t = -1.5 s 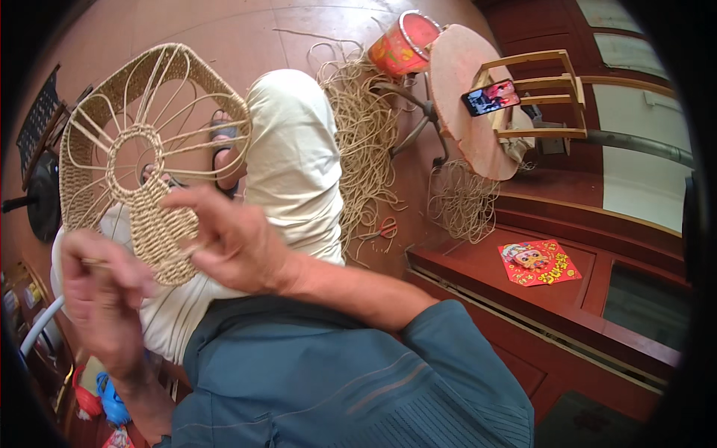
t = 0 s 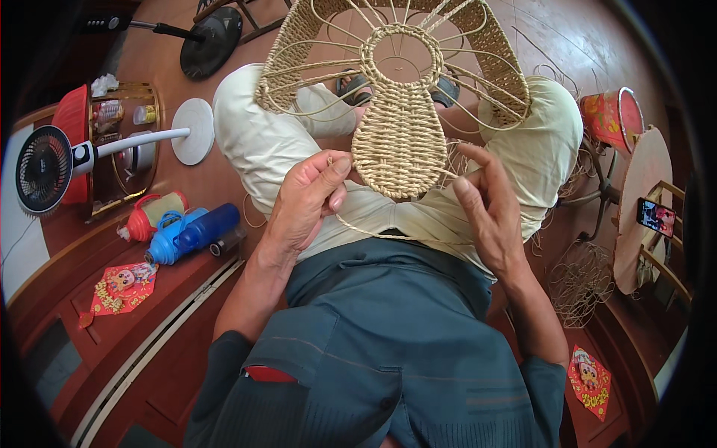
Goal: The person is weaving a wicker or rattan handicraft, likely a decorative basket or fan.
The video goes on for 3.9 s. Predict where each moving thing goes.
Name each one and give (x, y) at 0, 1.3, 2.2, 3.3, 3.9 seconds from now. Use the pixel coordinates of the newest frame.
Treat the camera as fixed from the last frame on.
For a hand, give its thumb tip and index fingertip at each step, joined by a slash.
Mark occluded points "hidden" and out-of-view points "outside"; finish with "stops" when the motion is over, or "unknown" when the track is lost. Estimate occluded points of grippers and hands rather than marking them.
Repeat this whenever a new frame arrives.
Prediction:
long tan weaving cord: (387, 236) (399, 234) (403, 239) (407, 239) (465, 175)
left hand: (346, 160)/(357, 161) (407, 181)/(416, 156) (411, 187)/(418, 157) (407, 167)/(414, 140) (401, 153)/(414, 135)
right hand: (457, 177)/(466, 146) (448, 164)/(451, 162) (451, 164)/(453, 159) (439, 175)/(446, 159) (490, 177)/(488, 188)

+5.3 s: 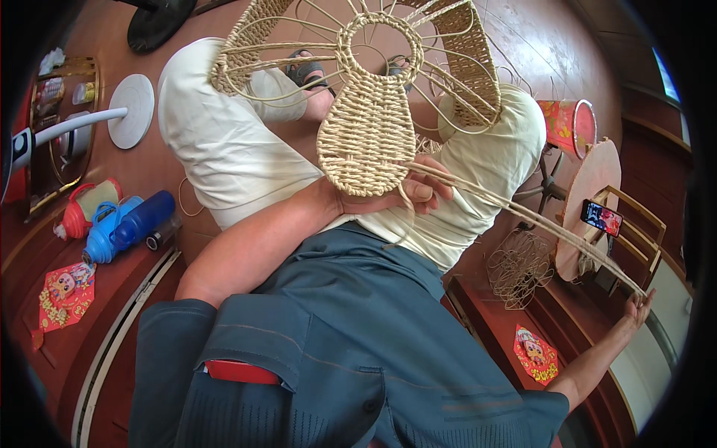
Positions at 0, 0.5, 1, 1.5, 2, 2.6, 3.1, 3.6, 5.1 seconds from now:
long tan weaving cord: (515, 208) (499, 236) (489, 230) hidden hidden (415, 145) hidden hidden (395, 166)
left hand: (426, 189)/(449, 179) (415, 167)/(430, 172) (364, 170)/(373, 153) (362, 168)/(371, 143) (354, 163)/(366, 130) (355, 162)/(368, 130) (355, 159)/(367, 125) (359, 161)/(370, 127) (353, 155)/(366, 125)
right hand: (654, 291)/(648, 299) (621, 334)/(615, 331) (533, 213)/(532, 198) (413, 165)/(412, 136) (415, 154)/(409, 130) (415, 152)/(415, 130) (409, 138)/(409, 123) (417, 142)/(408, 128) (396, 174)/(406, 161)

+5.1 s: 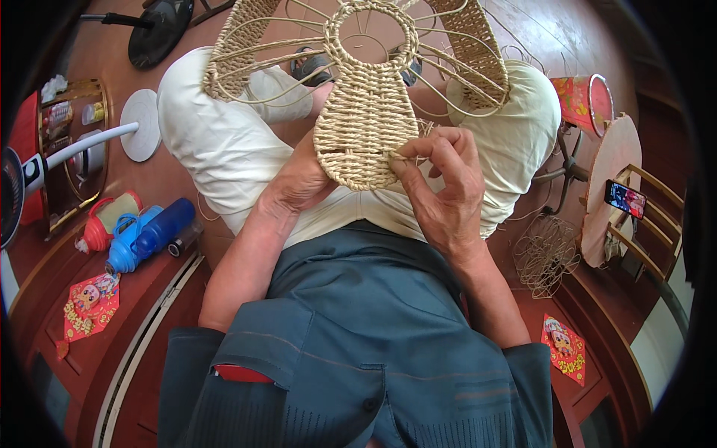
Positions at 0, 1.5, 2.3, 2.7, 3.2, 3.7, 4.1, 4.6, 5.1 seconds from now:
long tan weaving cord: (401, 157) (490, 167) (386, 133) (409, 141) (411, 156) (411, 162) (407, 163) (516, 184) (511, 183)
left hand: (356, 149)/(369, 117) (81, 168)/(97, 156) (269, 143)/(278, 130) (371, 138)/(376, 118) (357, 173)/(361, 154) (359, 183)/(371, 157) (361, 196)/(375, 161) (360, 198)/(375, 164) (318, 156)/(314, 136)
right hand: (404, 165)/(412, 151) (602, 174)/(601, 171) (502, 138)/(493, 122) (408, 163)/(412, 115) (439, 170)/(443, 159) (425, 171)/(430, 165) (418, 170)/(423, 162) (411, 166)/(415, 159) (393, 165)/(399, 161)

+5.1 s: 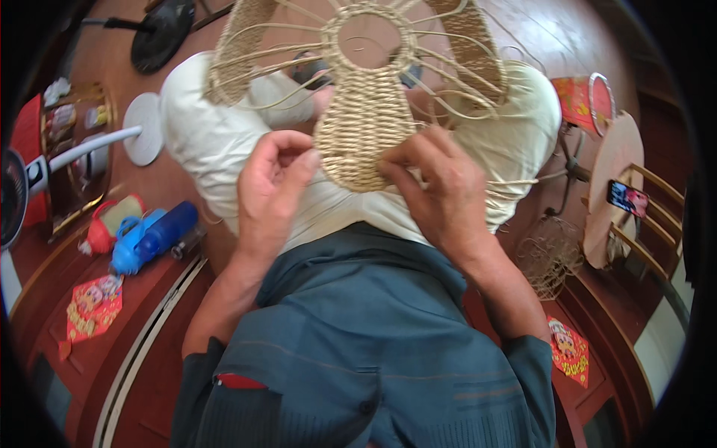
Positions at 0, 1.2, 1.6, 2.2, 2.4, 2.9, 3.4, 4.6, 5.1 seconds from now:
woven wicker basket frame: (366, 76) (376, 77) (376, 75) (370, 75) (372, 77) (371, 77) (361, 72) (352, 71) (349, 74)
long tan weaving cord: (510, 183) (458, 178) (461, 180) (491, 184) (495, 182) (500, 182) (488, 187) (477, 182) (470, 181)
left hand: (318, 159)/(314, 139) (335, 154)/(336, 116) (338, 155)/(333, 111) (338, 159)/(321, 95) (338, 165)/(322, 94) (338, 166)/(335, 96) (337, 171)/(323, 83) (307, 156)/(304, 95) (259, 155)/(267, 143)

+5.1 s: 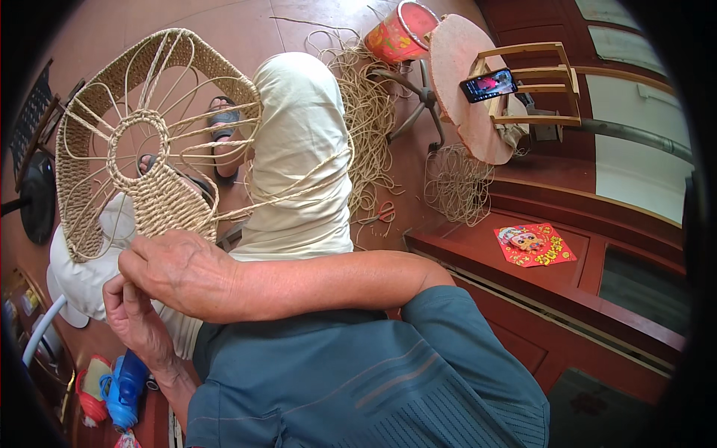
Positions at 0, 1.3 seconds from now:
left hand: (128, 285)/(130, 271) (168, 271)/(162, 265)
right hand: (148, 288)/(143, 270) (204, 277)/(177, 257)

